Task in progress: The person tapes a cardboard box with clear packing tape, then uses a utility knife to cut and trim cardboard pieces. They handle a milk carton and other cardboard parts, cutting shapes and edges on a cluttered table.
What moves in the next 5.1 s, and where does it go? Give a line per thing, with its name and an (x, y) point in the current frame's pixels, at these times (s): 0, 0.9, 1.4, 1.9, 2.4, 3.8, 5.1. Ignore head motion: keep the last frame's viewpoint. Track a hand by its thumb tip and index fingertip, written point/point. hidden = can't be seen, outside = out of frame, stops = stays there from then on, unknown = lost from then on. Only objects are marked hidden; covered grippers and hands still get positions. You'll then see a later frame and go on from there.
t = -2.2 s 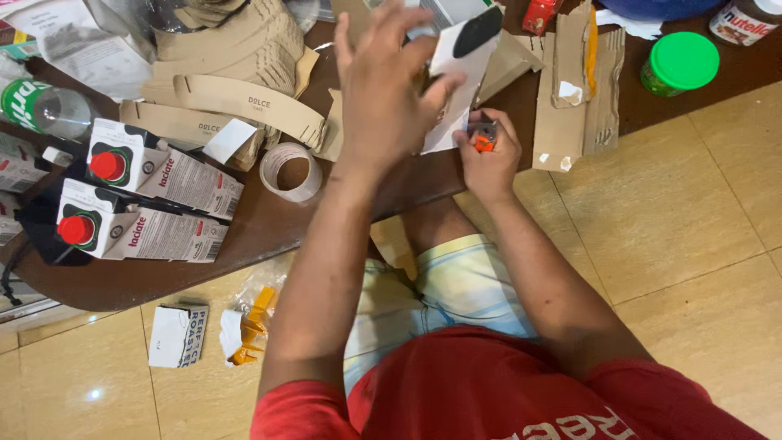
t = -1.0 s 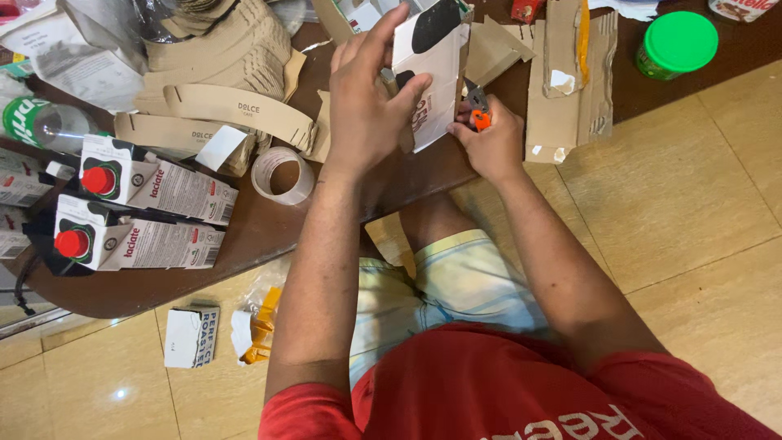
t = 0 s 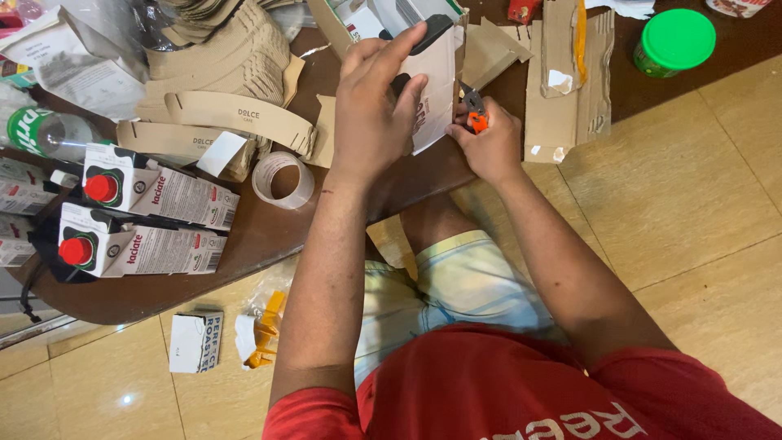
orange and grey utility knife: (475, 114) (477, 116) (476, 117) (475, 117) (474, 119) (427, 243) (357, 167)
cardboard flap with one printed side: (431, 83) (433, 92) (433, 94) (433, 94) (432, 96) (382, 253) (304, 184)
left hand: (426, 82)/(420, 24) (424, 86)/(418, 27) (424, 87)/(418, 29) (424, 88)/(419, 31) (422, 89)/(418, 33) (345, 227)/(336, 196) (296, 170)/(275, 157)
right hand: (449, 128)/(463, 114) (450, 131)/(464, 116) (450, 131)/(464, 118) (450, 132)/(464, 117) (449, 133)/(464, 120) (398, 279)/(391, 246) (352, 177)/(368, 176)

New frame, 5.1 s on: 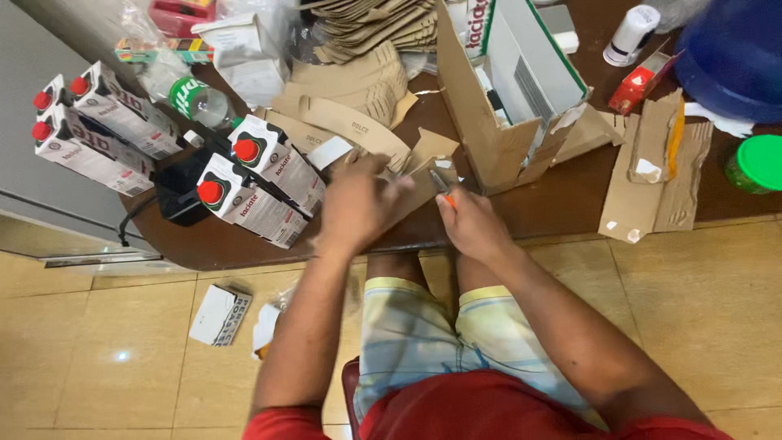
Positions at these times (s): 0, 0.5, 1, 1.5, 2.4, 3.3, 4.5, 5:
orange and grey utility knife: (446, 193) (433, 194) (527, 232) (465, 237) (399, 216) (462, 212) (423, 226) (424, 246)
cardboard flap with one printed side: (409, 196) (307, 233) (371, 229) (430, 235) (374, 217) (350, 263) (399, 237) (396, 242)
left hand: (409, 181)/(390, 167) (384, 170)/(389, 167) (365, 189)/(367, 186) (421, 234)/(417, 225) (369, 222)/(364, 216) (333, 225)/(335, 220) (384, 248)/(386, 235) (382, 257)/(381, 248)
right hand: (441, 201)/(453, 204) (431, 203)/(440, 199) (523, 239)/(527, 222) (465, 245)/(463, 223) (409, 230)/(399, 199) (463, 217)/(462, 198) (439, 223)/(428, 209) (438, 247)/(431, 229)

